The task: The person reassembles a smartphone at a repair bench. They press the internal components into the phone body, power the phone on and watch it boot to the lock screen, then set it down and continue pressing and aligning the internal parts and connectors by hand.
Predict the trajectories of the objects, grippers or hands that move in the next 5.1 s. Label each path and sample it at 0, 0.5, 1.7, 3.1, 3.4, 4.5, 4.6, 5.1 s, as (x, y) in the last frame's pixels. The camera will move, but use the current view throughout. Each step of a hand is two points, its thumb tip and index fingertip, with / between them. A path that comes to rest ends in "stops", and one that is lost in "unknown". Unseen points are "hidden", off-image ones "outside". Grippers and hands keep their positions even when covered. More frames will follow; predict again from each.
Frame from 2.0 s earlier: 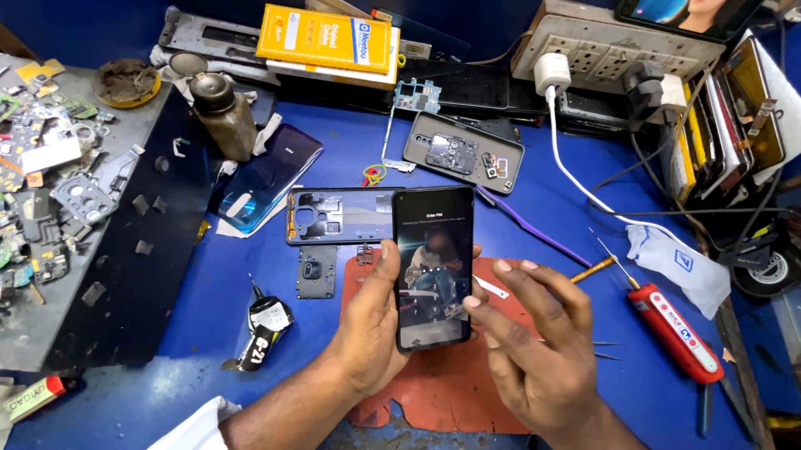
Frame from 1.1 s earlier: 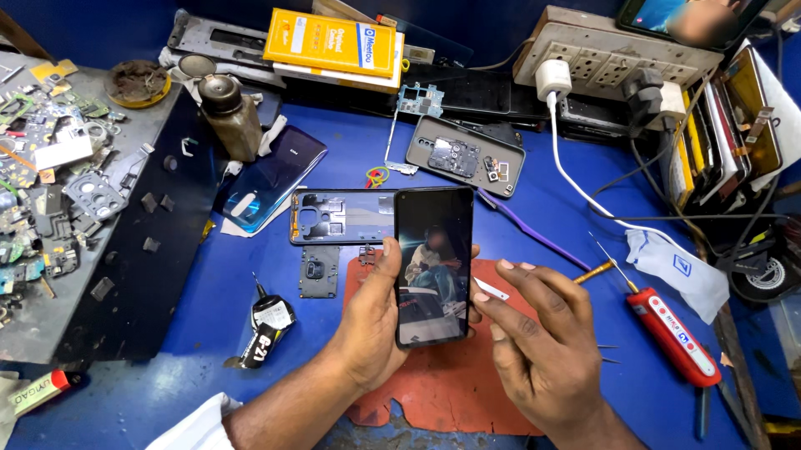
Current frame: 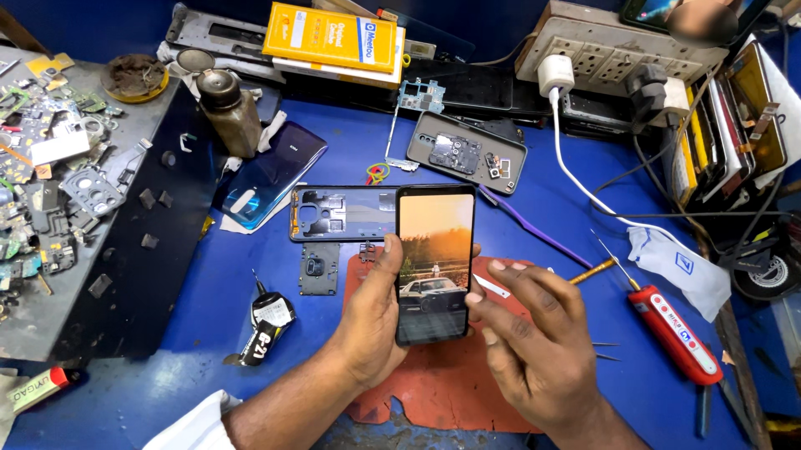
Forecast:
right hand: (491, 325)/(474, 296) (497, 359)/(481, 337) (490, 420)/(473, 401) (481, 328)/(470, 310) (492, 335)/(469, 313) (483, 347)/(452, 318) stops

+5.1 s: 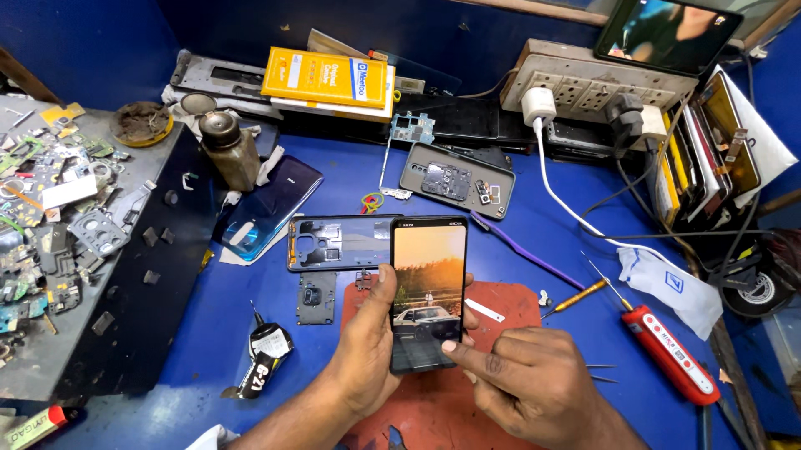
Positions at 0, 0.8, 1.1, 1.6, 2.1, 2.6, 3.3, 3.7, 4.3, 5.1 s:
black smartphone with open back: (428, 294) (444, 309) (451, 314) (434, 294) (435, 295) (435, 295) (450, 315) (447, 309) (450, 311) (436, 294)
left hand: (379, 265)/(458, 281) (401, 280)/(466, 304) (413, 286)/(468, 306) (388, 265)/(456, 284) (389, 265)/(457, 283) (391, 266)/(460, 283) (412, 281)/(481, 318) (404, 277)/(474, 306) (408, 282)/(479, 314) (389, 268)/(462, 288)
right hand: (484, 372)/(450, 342) (481, 343)/(487, 291) (466, 347)/(479, 284) (469, 365)/(460, 317) (470, 363)/(457, 316) (470, 363)/(456, 318) (492, 327)/(502, 273) (492, 328)/(497, 282) (492, 330)/(496, 286) (485, 335)/(490, 321)

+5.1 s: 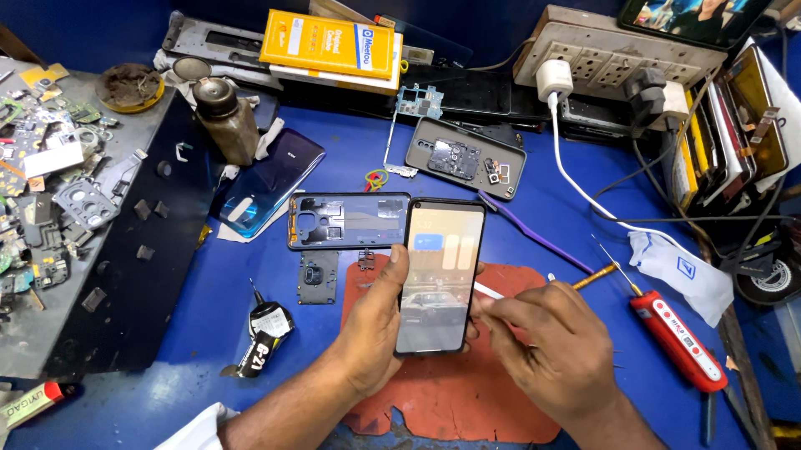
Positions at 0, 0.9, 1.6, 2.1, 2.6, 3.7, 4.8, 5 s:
black smartphone with open back: (439, 276) (434, 273) (438, 268) (510, 261) (457, 334) (451, 354) (446, 364) (446, 364)
small black camera bracket: (365, 260) (365, 260) (365, 260) (365, 260) (365, 260) hidden (418, 334) (416, 350)
left hand: (392, 248)/(466, 270) (388, 244)/(460, 267) (378, 248)/(477, 263) (371, 218)/(413, 223) (314, 190)/(327, 182) (365, 264)/(363, 251) (405, 376)/(418, 339) (409, 376)/(418, 334)
right hand: (489, 318)/(495, 304) (490, 312)/(485, 281) (514, 283)/(461, 283) (583, 277)/(490, 263) (491, 385)/(462, 322) (476, 381)/(461, 331) (435, 338)/(429, 320) (427, 340)/(418, 317)

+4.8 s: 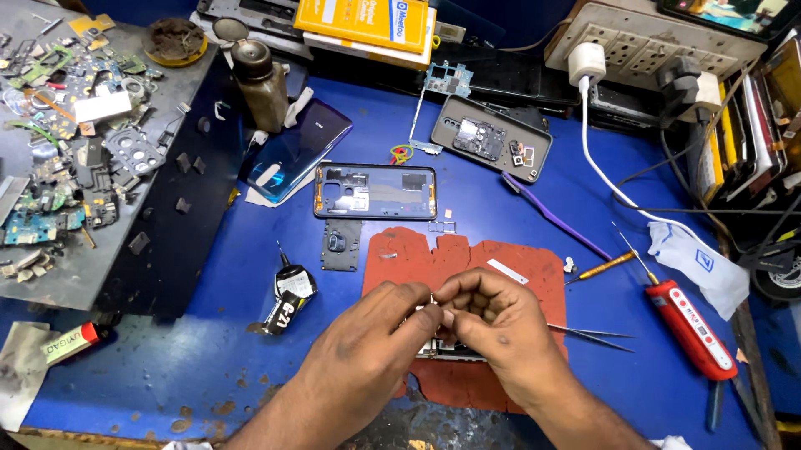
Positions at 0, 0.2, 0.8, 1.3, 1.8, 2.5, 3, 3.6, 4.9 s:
small black camera bracket: (433, 307) (430, 323) (436, 324) (419, 321) (418, 325) stops
left hand: (419, 346)/(434, 310) (423, 346)/(434, 306) (418, 331)/(418, 314) (384, 325)/(379, 312) (388, 362)/(402, 343) (393, 381)/(412, 347) (403, 380)/(417, 344) (392, 372)/(406, 345) (337, 281)/(335, 255)
right hand: (447, 314)/(442, 297) (440, 315)/(432, 293) (443, 308)/(450, 288) (440, 318)/(432, 305) (435, 323)/(422, 310) (457, 335)/(441, 320) (452, 337)/(437, 320) (484, 326)/(483, 302) (478, 336)/(479, 289)

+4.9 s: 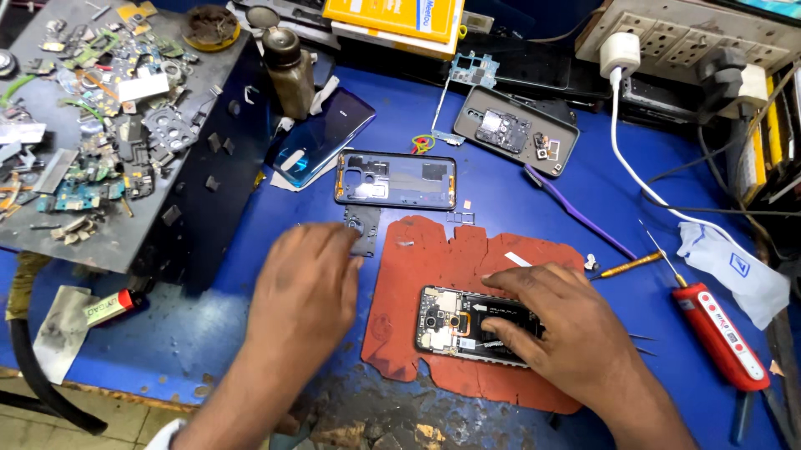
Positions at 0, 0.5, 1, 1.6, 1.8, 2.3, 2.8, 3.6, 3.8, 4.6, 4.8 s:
black plastic motherboard cover: (363, 231) (363, 231) (360, 240) (357, 245) (358, 246) (359, 242) (371, 198) (419, 184) (416, 178) (411, 200) (445, 259)
black glue tube: hidden hidden hidden hidden hidden (301, 286) (305, 265) stops
left hand: (355, 265)/(354, 240) (353, 263)/(340, 226) (355, 270)/(356, 205) (352, 274)/(356, 204) (354, 274)/(359, 207) (365, 250)/(375, 203) (365, 176)/(371, 163) (396, 216)/(401, 209) (397, 211)/(399, 207) (403, 179)/(406, 171) (444, 239)/(448, 225)
right hand: (491, 328)/(494, 282) (485, 329)/(485, 282) (484, 329)/(480, 281) (485, 326)/(480, 277) (486, 326)/(481, 277) (487, 326)/(482, 277) (484, 325)/(482, 278) (483, 327)/(480, 279) (481, 328)/(478, 282) (488, 314)/(490, 274) (476, 327)/(502, 261)

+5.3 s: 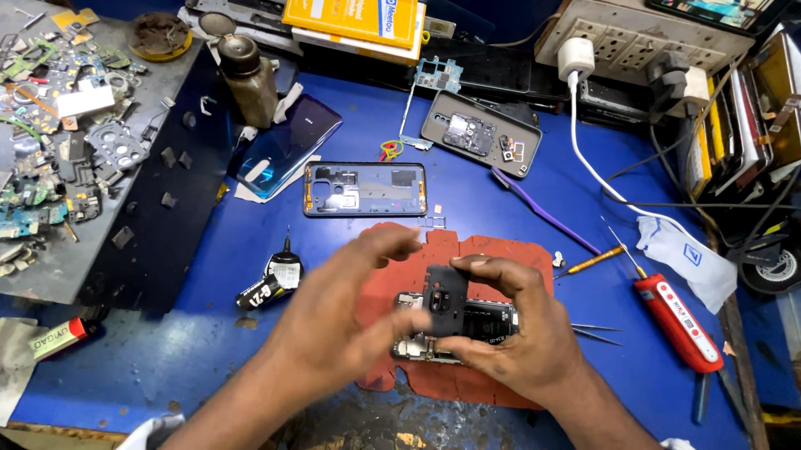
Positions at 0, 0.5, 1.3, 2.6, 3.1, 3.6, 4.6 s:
black plastic motherboard cover: (446, 300) (374, 293) (391, 324) (419, 326) stops
left hand: (426, 317)/(411, 229) (380, 342)/(361, 250) (393, 372)/(380, 284) (415, 364)/(413, 277) (412, 360)/(409, 269) (406, 353)/(389, 256) (404, 354)/(405, 264)
right hand: (444, 347)/(481, 268) (469, 300)/(472, 271) (444, 336)/(442, 323) (459, 327)/(461, 314) (433, 366)/(424, 325) (433, 367)/(428, 303) (454, 379)/(436, 362)

